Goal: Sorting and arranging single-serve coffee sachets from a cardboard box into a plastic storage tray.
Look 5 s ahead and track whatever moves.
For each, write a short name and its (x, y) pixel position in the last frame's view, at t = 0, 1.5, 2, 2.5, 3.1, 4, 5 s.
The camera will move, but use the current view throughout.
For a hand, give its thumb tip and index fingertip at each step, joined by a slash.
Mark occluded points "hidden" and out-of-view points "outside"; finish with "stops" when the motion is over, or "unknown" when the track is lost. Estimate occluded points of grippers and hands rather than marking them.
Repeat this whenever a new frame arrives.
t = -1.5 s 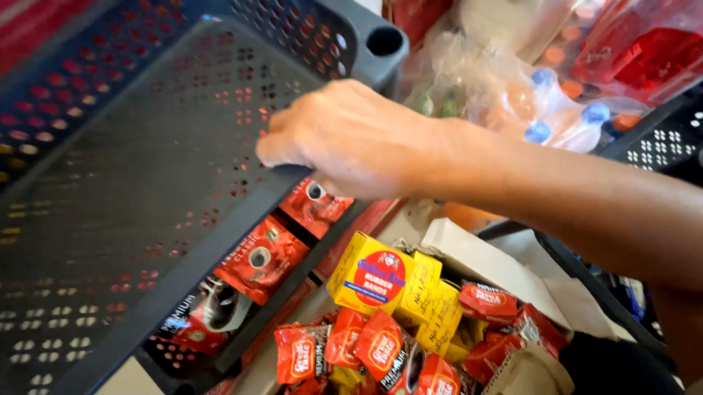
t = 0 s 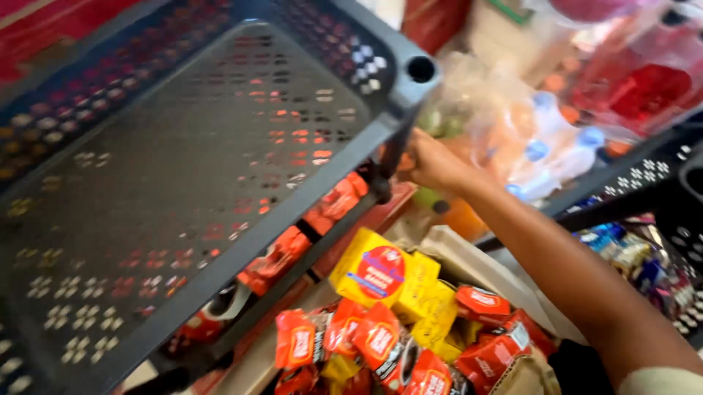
black perforated plastic tray: (187, 187) (208, 149) (196, 158) (202, 164) (177, 172) (184, 170) (185, 170)
right hand: (398, 173)/(388, 150) (367, 101)/(357, 94) (363, 62)/(349, 61) outside (263, 24)/outside (262, 11)/outside (318, 85)/(320, 2)

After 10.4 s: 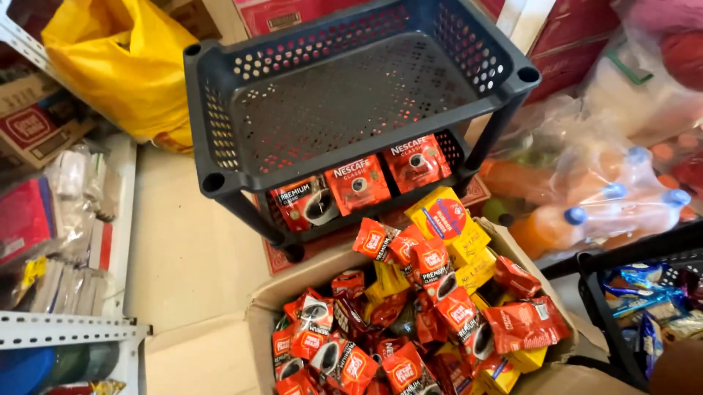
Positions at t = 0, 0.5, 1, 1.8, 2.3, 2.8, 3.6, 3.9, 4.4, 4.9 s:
red Great Taste coffee sachet: (376, 240) (376, 240) (376, 240) (387, 247) (374, 237) (367, 222) (356, 211) (360, 209) (355, 210) (302, 128)

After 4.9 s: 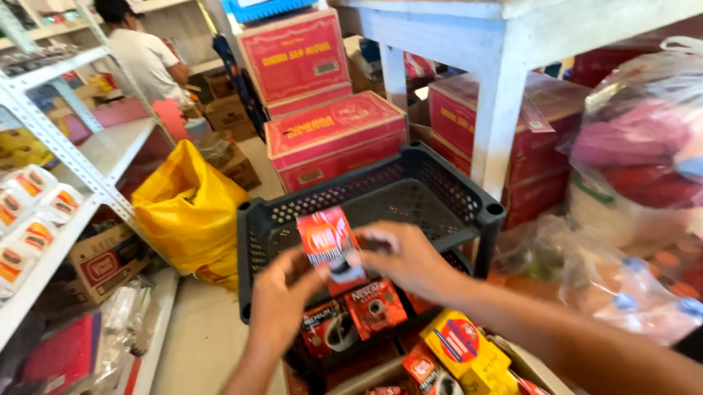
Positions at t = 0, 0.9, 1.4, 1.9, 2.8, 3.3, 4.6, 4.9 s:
red Great Taste coffee sachet: (331, 245) (274, 213) (271, 214) (267, 216) (266, 203) stops
red Great Taste coffee sachet: (431, 373) (431, 373) (431, 373) (431, 373) (431, 373) (431, 373) (421, 364) (418, 357)
left hand: (325, 271)/(319, 253) (263, 211)/(256, 209) (259, 211)/(239, 190) (255, 215)/(236, 182) (374, 318)/(370, 301) (426, 388)/(426, 379) (449, 379)/(412, 331) (423, 365)/(401, 333)
right hand: (352, 259)/(348, 243) (285, 216)/(287, 211) (284, 223)/(284, 213) (289, 228)/(291, 214) (390, 317)/(384, 307) (496, 374)/(512, 353) (426, 332)/(433, 354) (414, 334)/(429, 317)

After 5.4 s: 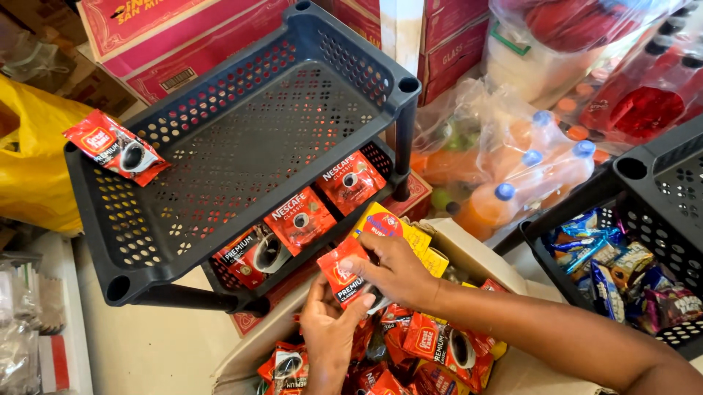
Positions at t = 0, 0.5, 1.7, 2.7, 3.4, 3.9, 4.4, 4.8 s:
red Great Taste coffee sachet: (351, 276) (326, 264) (277, 245) (145, 166) (148, 171) (142, 175) (136, 177) (123, 177)
left hand: (367, 295)/(340, 265) (322, 275)/(315, 261) (259, 267)/(253, 251) (124, 183)/(122, 179) (108, 179)/(105, 179) (132, 184)/(100, 185) (123, 181)/(88, 184) (114, 189)/(97, 191)
right hand: (346, 264)/(363, 262) (347, 284)/(342, 261) (300, 249)/(302, 241) (167, 165)/(170, 159) (170, 172)/(175, 165) (163, 172)/(171, 164) (158, 170)/(171, 163) (170, 174)/(179, 164)

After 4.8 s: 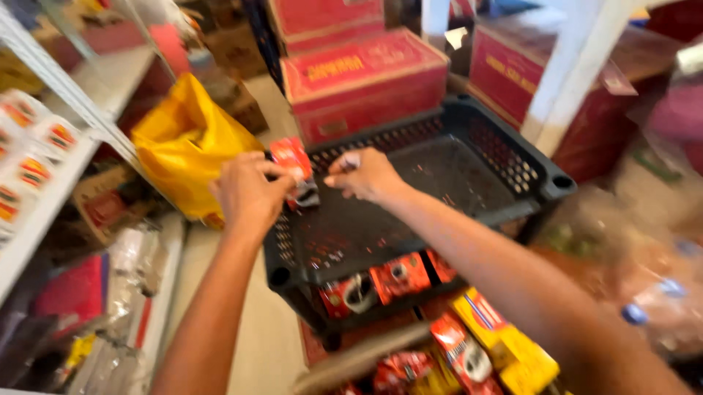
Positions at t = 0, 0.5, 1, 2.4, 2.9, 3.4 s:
red Great Taste coffee sachet: (461, 353) (461, 353) (464, 350) (407, 312) (407, 308) (415, 309)
left hand: (293, 180)/(280, 178) (415, 302)/(410, 298) (438, 368)/(434, 365) (407, 323)/(400, 309) (411, 330)/(396, 305) (411, 330)/(393, 319)
right hand: (327, 181)/(333, 175) (429, 302)/(429, 295) (460, 331)/(431, 307) (432, 329)/(443, 326) (435, 332)/(439, 321) (436, 321)/(439, 320)

